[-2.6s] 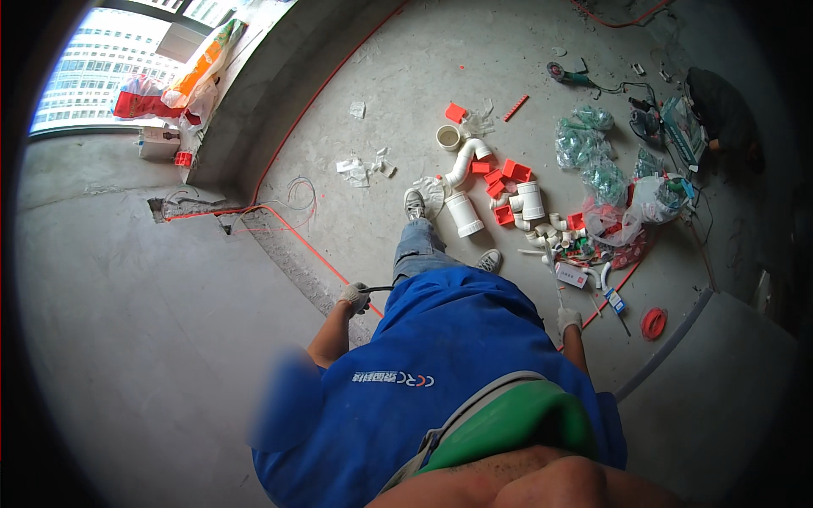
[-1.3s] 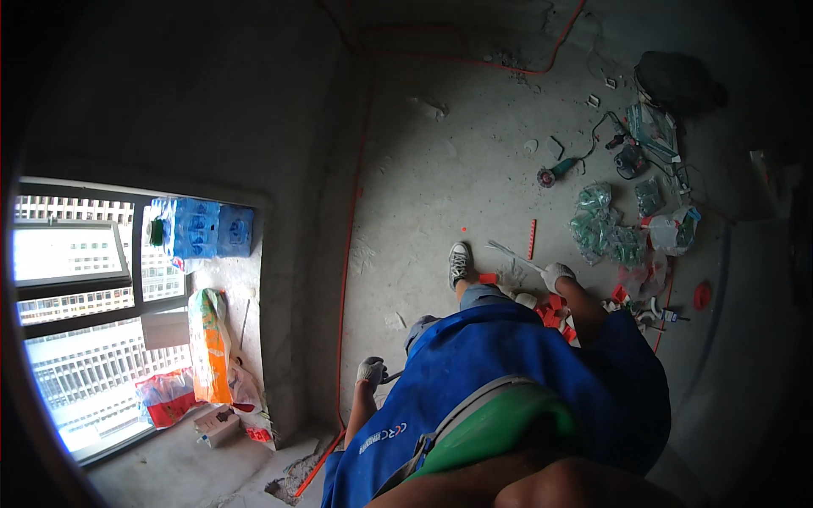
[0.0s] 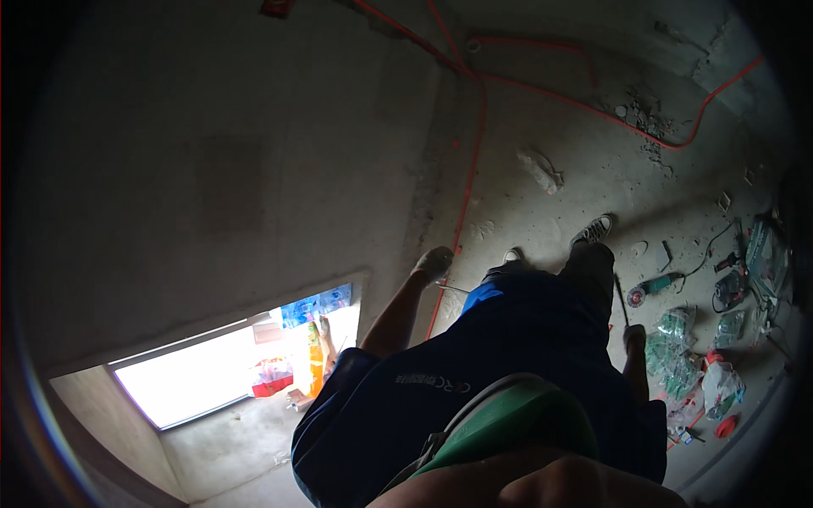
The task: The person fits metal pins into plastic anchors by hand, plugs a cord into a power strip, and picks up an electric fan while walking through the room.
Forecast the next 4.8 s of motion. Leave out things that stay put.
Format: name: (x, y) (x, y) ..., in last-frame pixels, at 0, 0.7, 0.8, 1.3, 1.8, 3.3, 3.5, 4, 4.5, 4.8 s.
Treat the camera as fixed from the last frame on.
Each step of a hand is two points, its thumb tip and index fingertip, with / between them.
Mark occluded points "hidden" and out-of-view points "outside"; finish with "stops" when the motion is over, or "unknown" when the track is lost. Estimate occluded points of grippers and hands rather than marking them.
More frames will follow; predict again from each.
bundle of thin metal pins: (622, 305) (644, 273) (632, 293) (595, 299) (583, 306) (705, 422) (704, 426) (719, 414) hidden hidden
left hand: (449, 258)/(453, 256) (482, 200)/(489, 201) (498, 182)/(503, 184) (635, 81)/(633, 83) (695, 146)/(693, 150) unknown
right hand: (623, 325)/(626, 334) (640, 306)/(636, 311) (628, 319)/(623, 329) (573, 314)/(563, 318) (565, 311)/(555, 314) (697, 423)/(694, 420) (698, 425)/(696, 422) (721, 415)/(716, 414) unknown

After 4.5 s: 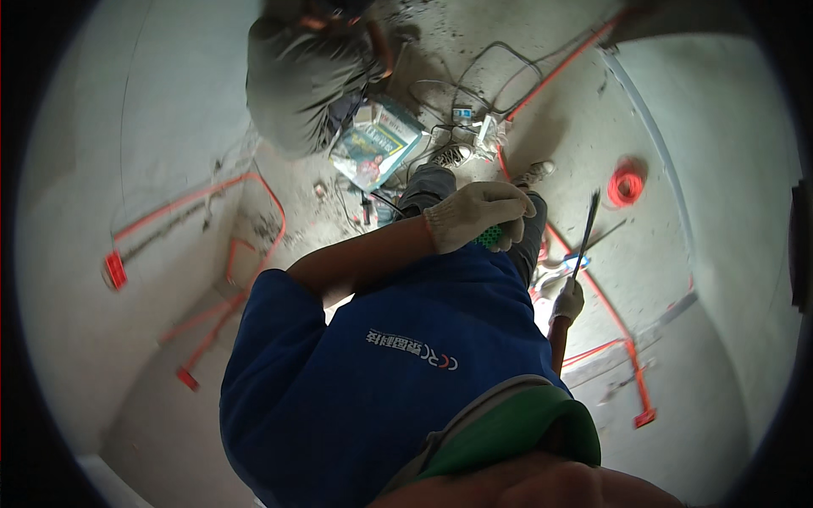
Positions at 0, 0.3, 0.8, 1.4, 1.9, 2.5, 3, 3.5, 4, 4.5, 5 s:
bundle of thin metal pins: (583, 248) (527, 169) (457, 287) (465, 298) (503, 254) (505, 246) (505, 244) (506, 240) (506, 240) (506, 241) (486, 236)
bunch of green plastic anchors: (489, 236) (508, 226) (468, 288) (473, 294) (506, 257) (504, 254) (504, 252) (506, 248) (506, 248) (502, 250) (481, 244)
gray power cord with plug: hidden hidden hidden hidden (438, 157) (438, 157) (462, 146) (481, 139) (488, 178) (484, 165) (484, 165)
left hand: (518, 207)/(527, 217) (513, 208)/(511, 190) (442, 279)/(449, 270) (454, 292)/(462, 283) (497, 255)/(506, 248) (497, 251)/(505, 244) (497, 250)/(504, 241) (498, 245)/(507, 238) (497, 243)/(505, 237) (494, 246)/(503, 240) (470, 237)/(479, 231)
right hand: (571, 279)/(567, 279) (574, 199)/(569, 192) (509, 198)/(500, 185) (481, 192)/(481, 190) (477, 140)/(476, 132) (473, 141)/(482, 140) (475, 159)/(473, 150) (493, 142)/(499, 139) (497, 173)/(501, 170) (520, 89)/(520, 81) (516, 101)/(517, 95)

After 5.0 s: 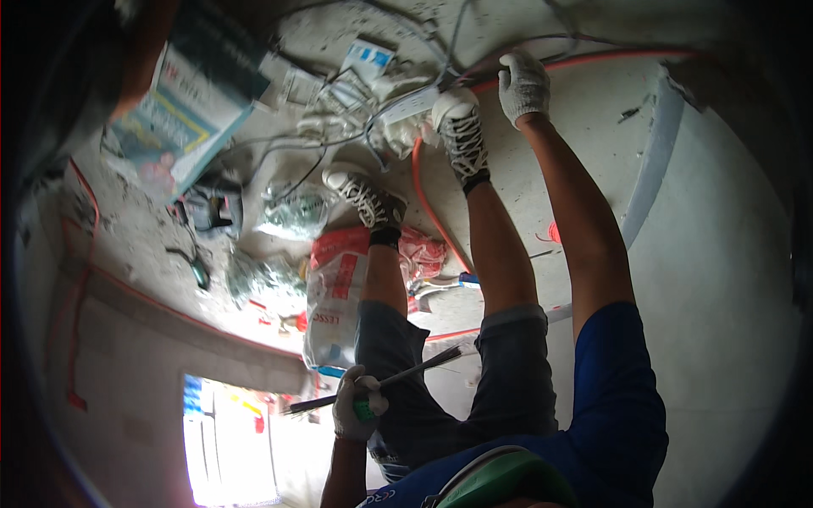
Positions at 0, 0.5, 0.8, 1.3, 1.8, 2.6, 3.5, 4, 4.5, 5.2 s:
bundle of thin metal pins: (371, 385) (371, 368) (400, 361) hidden hidden hidden hidden hidden hidden hidden
bunch of green plastic anchors: (363, 409) (349, 404) (388, 403) hidden hidden hidden hidden hidden hidden hidden
left hand: (343, 382)/(359, 368) (319, 370)/(339, 350) (361, 364)/(378, 344) unknown
right hand: (503, 71)/(509, 61) (578, 37)/(573, 44) (587, 49)/(579, 51) unknown

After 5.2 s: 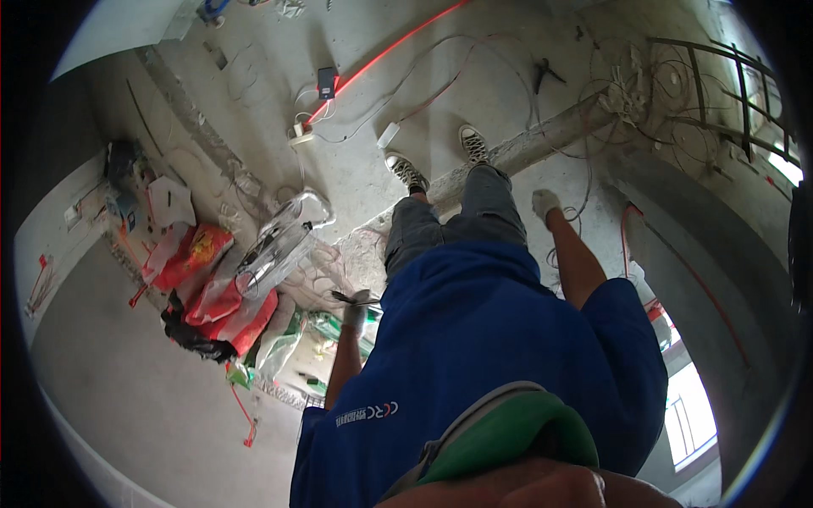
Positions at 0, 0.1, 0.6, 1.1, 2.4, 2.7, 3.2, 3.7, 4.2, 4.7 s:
bundle of thin metal pins: (356, 300) (336, 293) (335, 293) (393, 314) (365, 347) (354, 362) (270, 330) (225, 314) (261, 313) (279, 292)
bunch of green plastic anchors: hidden hidden (352, 305) (417, 320) hidden hidden hidden (233, 317) (260, 310) (289, 301)
black fan cord with plug: hidden hidden hidden hidden (258, 269) (258, 269) (234, 280) (262, 299) (281, 211) (284, 169)
left hand: (372, 298)/(375, 298) (346, 283)/(351, 284) (345, 285)/(348, 281) (398, 304)/(406, 302) (356, 336)/(363, 331) (344, 348)/(353, 342) (265, 335)/(274, 329) (224, 300)/(230, 291) (263, 308)/(266, 300) (281, 284)/(288, 273)
right hand: (534, 198)/(533, 199) (529, 220)/(527, 221) (509, 210)/(508, 210) (462, 110)/(465, 114) (259, 270)/(259, 266) (262, 291)/(261, 287) (220, 298)/(223, 298) (247, 308)/(250, 305) (257, 238)/(251, 244) (303, 246)/(302, 244)

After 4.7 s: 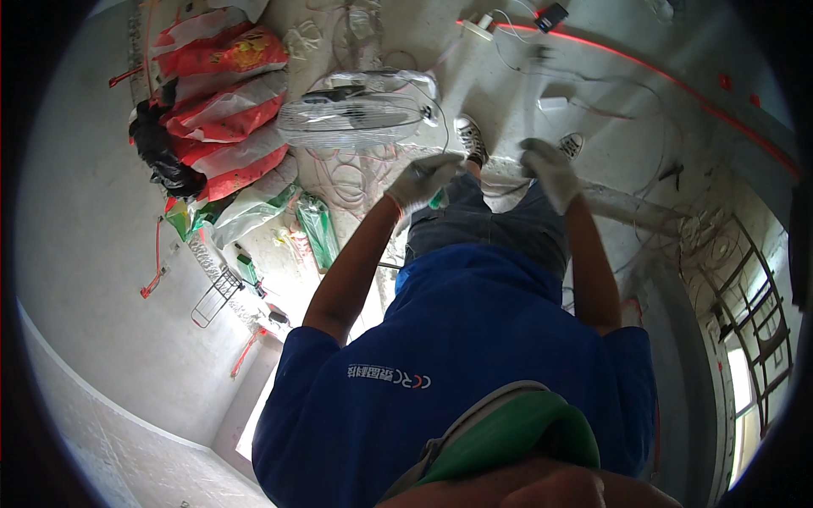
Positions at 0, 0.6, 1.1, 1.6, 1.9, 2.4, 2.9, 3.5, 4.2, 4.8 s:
bundle of thin metal pins: (429, 175) (515, 125) (500, 129) (517, 122) (532, 134) (542, 132) (538, 126) (527, 123) (522, 129) (526, 146)
bunch of green plastic anchors: (437, 198) (529, 143) (510, 138) (525, 132) (537, 145) hidden hidden hidden hidden hidden
white power strip: (553, 103) (553, 103) (546, 105) (572, 123) (569, 127) (564, 130) (561, 142) (554, 143) (540, 160) (540, 158)
black fan cord with plug: (539, 56) (511, 139) (503, 136) (531, 140) (544, 146) (544, 140) (541, 149) (531, 154) (524, 163) (525, 160)
left hand: (454, 170)/(461, 161) (533, 124)/(536, 128) (513, 126)/(514, 126) (534, 120)/(535, 125) (552, 135)/(545, 139) (556, 131)/(550, 127) (546, 137)/(549, 126) (536, 142)/(540, 130) (531, 144)/(531, 139) (535, 148)/(528, 146)
right hand: (532, 156)/(522, 151) (572, 133)/(567, 134) (553, 99)/(551, 104) (584, 126)/(571, 117) (579, 128)/(568, 122) (570, 125)/(557, 130) (552, 147)/(554, 139) (546, 150)/(543, 141) (535, 153)/(530, 157) (534, 154)/(529, 157)

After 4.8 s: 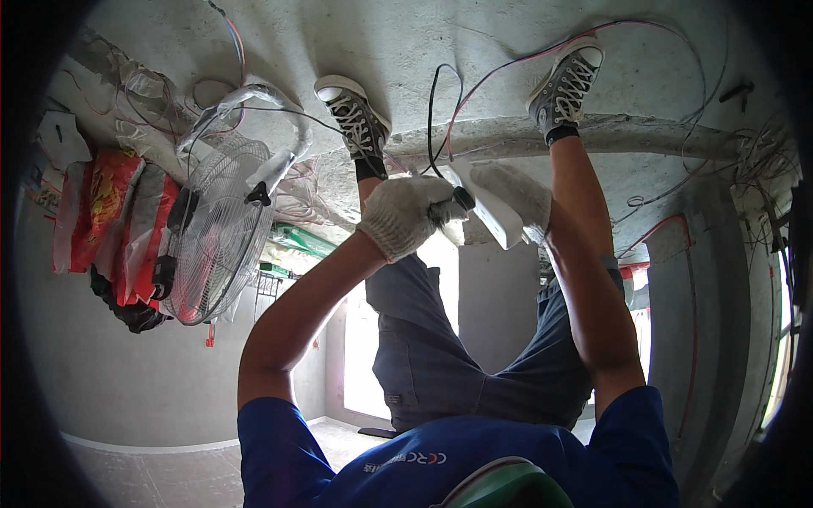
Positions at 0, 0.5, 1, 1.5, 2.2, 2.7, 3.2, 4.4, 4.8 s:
bundle of thin metal pins: (441, 211) (437, 200) (368, 199) (369, 235) (302, 375) (464, 409) hidden hidden hidden
bunch of green plastic anchors: hidden hidden hidden hidden (316, 387) (471, 421) hidden hidden hidden
white power strip: (488, 204) (482, 198) (491, 162) outside hidden hidden hidden hidden hidden
electric fan with wire cage: (218, 231) (218, 231) (218, 231) (218, 231) (218, 231) (203, 225) (179, 236) (592, 226) (672, 186)
black fan cord with plug: (462, 198) (458, 192) (469, 153) outside hidden hidden hidden hidden hidden
left hand: (464, 212)/(450, 202) (448, 197)/(445, 193) (395, 199)/(388, 205) (375, 243)/(383, 248) (297, 375)/(297, 354) (460, 411)/(462, 397) outside/(701, 487) unknown
right hand: (476, 183)/(468, 189) (473, 173)/(464, 182) (479, 140)/(463, 133) outside (183, 296)/(170, 274) (169, 235)/(168, 228) (137, 258)/(147, 250) (572, 291)/(585, 269) (659, 256)/(672, 241)

